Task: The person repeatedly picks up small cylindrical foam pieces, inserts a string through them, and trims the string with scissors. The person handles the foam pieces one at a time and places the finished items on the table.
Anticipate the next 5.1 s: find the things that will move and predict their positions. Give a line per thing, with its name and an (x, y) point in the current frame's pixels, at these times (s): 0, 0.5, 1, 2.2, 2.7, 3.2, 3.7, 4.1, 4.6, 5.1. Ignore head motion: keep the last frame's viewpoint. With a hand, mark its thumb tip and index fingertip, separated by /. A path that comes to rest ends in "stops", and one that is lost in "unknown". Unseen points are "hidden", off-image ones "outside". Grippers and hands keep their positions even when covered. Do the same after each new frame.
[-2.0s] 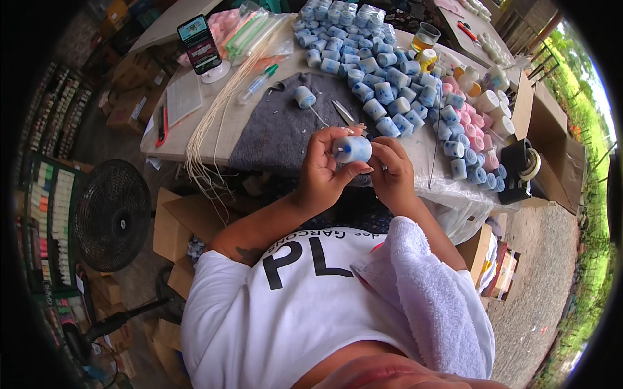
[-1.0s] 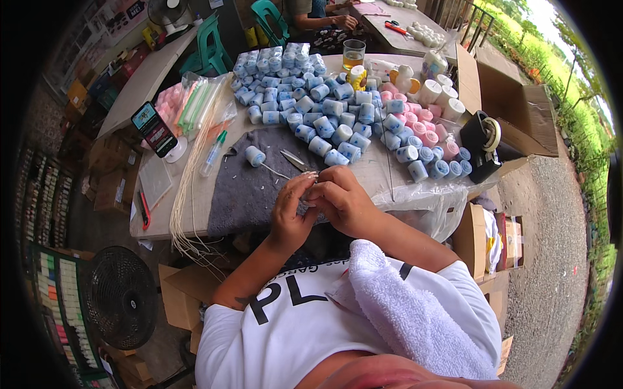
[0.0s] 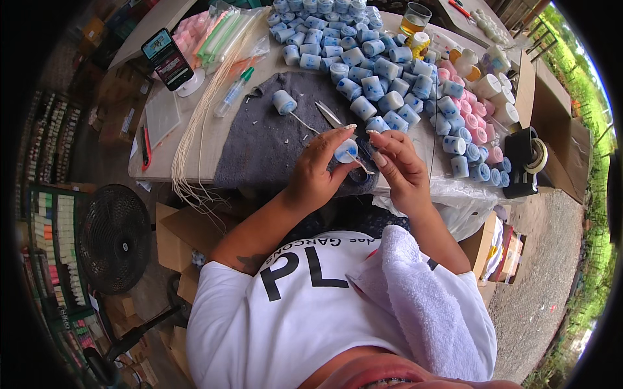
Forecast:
blue and white cylinder: (346, 151) (340, 168) (301, 151) (315, 146) stops
white string: (361, 164) (328, 197) (332, 161) (360, 185) (364, 178) (356, 174) (349, 175) (339, 166) stops
left hand: (355, 163)/(351, 131) (351, 176)/(349, 142) (310, 158)/(309, 133) (359, 190)/(361, 178) (360, 176)/(362, 169) (355, 173)/(351, 174) (347, 166)/(347, 164) (336, 158)/(342, 159) (340, 159)/(332, 162) (341, 162)/(333, 165)
right hand: (374, 162)/(371, 138) (339, 192)/(335, 184) (361, 171)/(362, 171) (370, 196)/(369, 186) (370, 183)/(371, 178) (362, 181)/(361, 178) (354, 178)/(354, 178) (344, 171)/(343, 170) stops

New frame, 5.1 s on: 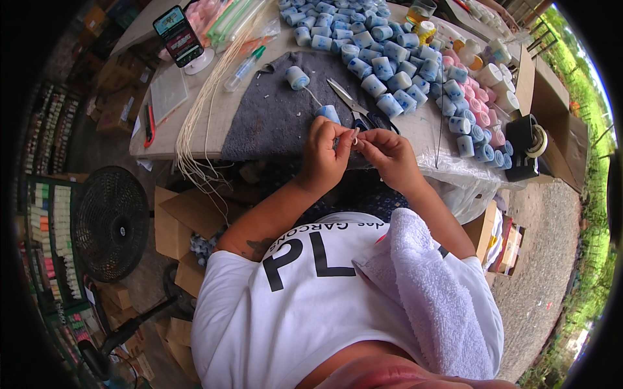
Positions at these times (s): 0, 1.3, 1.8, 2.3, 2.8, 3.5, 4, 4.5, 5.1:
blue and white cylinder: (328, 115) (328, 115) (322, 103) (293, 107) (300, 113) (333, 118) (333, 109) (332, 112) (274, 93)
white string: (354, 140) (358, 159) (329, 116) (297, 113) (307, 117) (302, 99) (302, 95) (303, 98) (302, 107)
blue-handled scissors: (356, 107) (356, 107) (356, 107) (356, 107) (352, 109) (529, 167) (471, 159) (385, 91) (329, 159)
left hand: (354, 134)/(346, 137) (349, 156)/(350, 150) (320, 116)/(328, 90) (313, 125)/(298, 89) (323, 120)/(303, 82) (346, 123)/(339, 94) (342, 117)/(330, 97) (343, 120)/(330, 99) (263, 83)/(280, 78)
right hand: (359, 146)/(354, 141) (371, 168)/(370, 161) (377, 128)/(372, 110) (311, 112)/(299, 98) (381, 130)/(387, 102) (455, 142)/(518, 111) (385, 137)/(425, 97) (348, 131)/(363, 81) (348, 163)/(320, 172)

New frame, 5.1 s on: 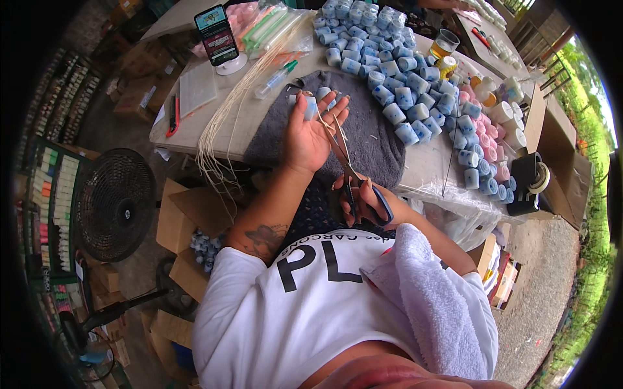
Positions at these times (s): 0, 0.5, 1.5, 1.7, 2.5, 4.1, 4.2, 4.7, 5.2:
blue and white cylinder: (307, 107) (306, 111) (158, 184) hidden hidden hidden hidden hidden hidden
white string: (328, 124) (335, 127) (337, 148) stops
blue-handled scissors: (350, 175) (348, 165) (384, 140) (373, 143) stops
lavender towel: (430, 301) (430, 301) (430, 301) (430, 301) (491, 356) (388, 350) (447, 346) (477, 330) (415, 301)
left hand: (296, 96)/(312, 94) (288, 100)/(306, 97) (160, 172)/(164, 173) (176, 241)/(182, 241) (204, 148)/(183, 142) (289, 143)/(279, 128) (297, 141)/(287, 125) (305, 143)/(298, 128) (314, 164)/(310, 159)
right hand: (365, 182)/(336, 187) (344, 172)/(334, 179) (388, 166)/(394, 140) (405, 183)/(395, 145) (475, 347)/(473, 350) (406, 325)/(396, 322) (414, 334)/(408, 334) (391, 329)/(386, 334) (411, 185)/(408, 163)

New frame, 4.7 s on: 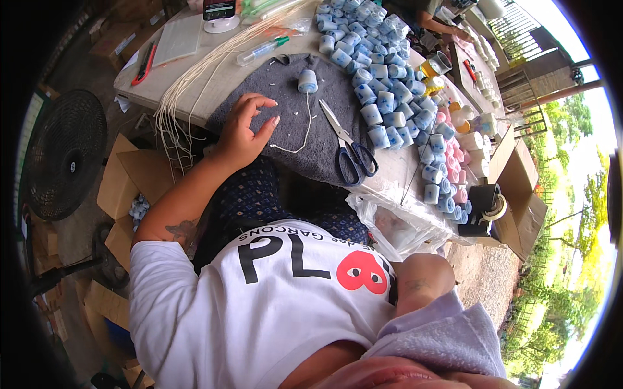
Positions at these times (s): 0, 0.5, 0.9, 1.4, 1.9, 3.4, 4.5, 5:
blue and white cylinder: (379, 137) (379, 137) (379, 137) (383, 138) (386, 138) (300, 132) stops
white string: (308, 131) (314, 133) (354, 107) (329, 135) (322, 115) (322, 136) (323, 141) (323, 135)
lavender towel: (443, 338) (376, 301) stops
left hand: (279, 121)/(277, 104) (283, 145)/(281, 139) (351, 97)/(345, 102) (331, 127)/(322, 124) (339, 172)/(338, 141) (304, 149)/(315, 120) (302, 152)/(310, 120) (299, 151)/(310, 120)
right hand: (360, 333)/(363, 339) (379, 188)/(381, 166) (314, 153)/(311, 122) (379, 145)/(389, 131) (378, 151)/(392, 132) (334, 148)/(330, 138) stops

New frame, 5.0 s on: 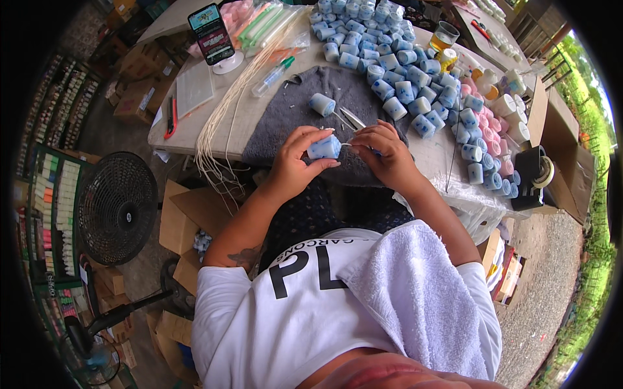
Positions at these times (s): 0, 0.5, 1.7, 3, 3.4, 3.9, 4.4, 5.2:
blue and white cylinder: (324, 148) (326, 149) (354, 138) (351, 149) (345, 144) hidden hidden hidden
white string: (347, 144) (350, 147) (336, 116) (373, 148) (366, 145) (370, 139) (367, 145) (366, 140)
left hand: (330, 164)/(331, 133) (332, 164)/(330, 134) (363, 155)/(356, 123) (366, 150)/(365, 141) (363, 139)/(361, 139) (364, 148)/(364, 145) (360, 150)/(356, 150) (359, 139)/(358, 135)
right hand: (357, 153)/(352, 145) (358, 152)/(355, 143) (360, 147)/(358, 133) (375, 155)/(383, 146) (369, 153)/(367, 145) (375, 143)/(370, 143) (375, 148)/(375, 143) (373, 144)/(372, 138)

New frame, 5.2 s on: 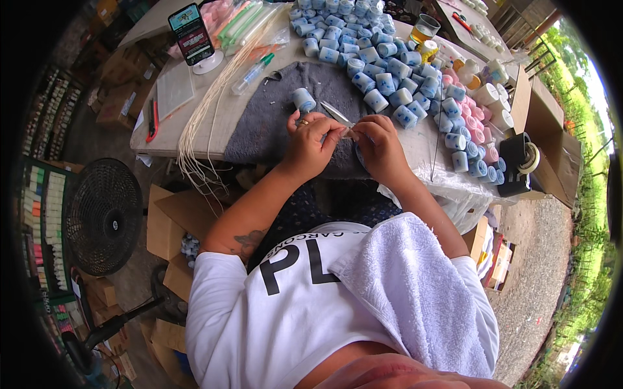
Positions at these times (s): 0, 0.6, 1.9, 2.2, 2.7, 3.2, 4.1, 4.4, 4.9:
white string: (349, 132) (347, 137) (336, 136) (337, 137) (335, 130) (337, 130) (344, 135) stops
left hand: (341, 132)/(340, 128) (340, 138)/(337, 135) (334, 127)/(329, 128) (334, 129)/(331, 128) (332, 126)/(328, 127) (333, 129)/(329, 129) (339, 133)/(333, 138) (342, 135)/(333, 139) (320, 142)/(327, 117)
right hand: (355, 136)/(354, 131) (357, 138)/(355, 135) (343, 139)/(335, 136) (342, 140)/(335, 138) (342, 134)/(336, 133) (341, 135)/(341, 133) (348, 149)/(348, 143) (357, 150)/(360, 148) (361, 155)/(358, 149)

